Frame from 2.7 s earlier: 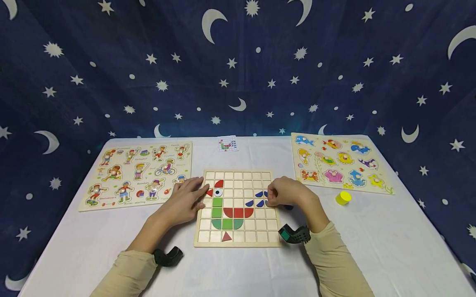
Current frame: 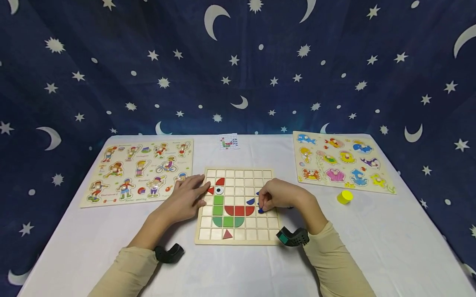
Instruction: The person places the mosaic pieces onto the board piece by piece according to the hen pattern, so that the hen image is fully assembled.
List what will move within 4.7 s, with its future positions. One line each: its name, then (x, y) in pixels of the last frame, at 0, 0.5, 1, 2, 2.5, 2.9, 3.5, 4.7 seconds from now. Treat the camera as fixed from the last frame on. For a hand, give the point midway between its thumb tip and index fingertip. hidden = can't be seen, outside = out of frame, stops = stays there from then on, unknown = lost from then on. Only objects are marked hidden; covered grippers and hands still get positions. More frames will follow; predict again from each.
blue half-round mosaic piece: (290, 205) (290, 205) (290, 205) (290, 205) (290, 205) (275, 213) stops
right hand: (264, 212) (264, 214) (265, 213) (289, 205) (292, 209) (278, 216) (274, 217) (314, 229)

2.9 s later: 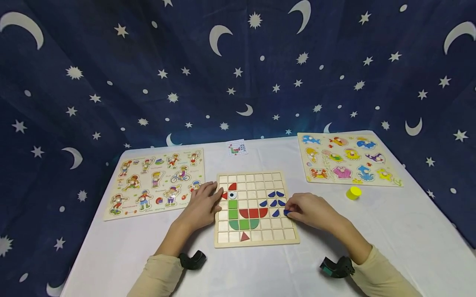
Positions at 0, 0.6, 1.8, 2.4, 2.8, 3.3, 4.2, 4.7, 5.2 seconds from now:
blue half-round mosaic piece: hidden hidden (322, 221) (312, 218) (303, 220) (286, 219) stops
right hand: (290, 215) (285, 216) (324, 226) (314, 224) (304, 224) (288, 223) (286, 221) (287, 224) (288, 217)

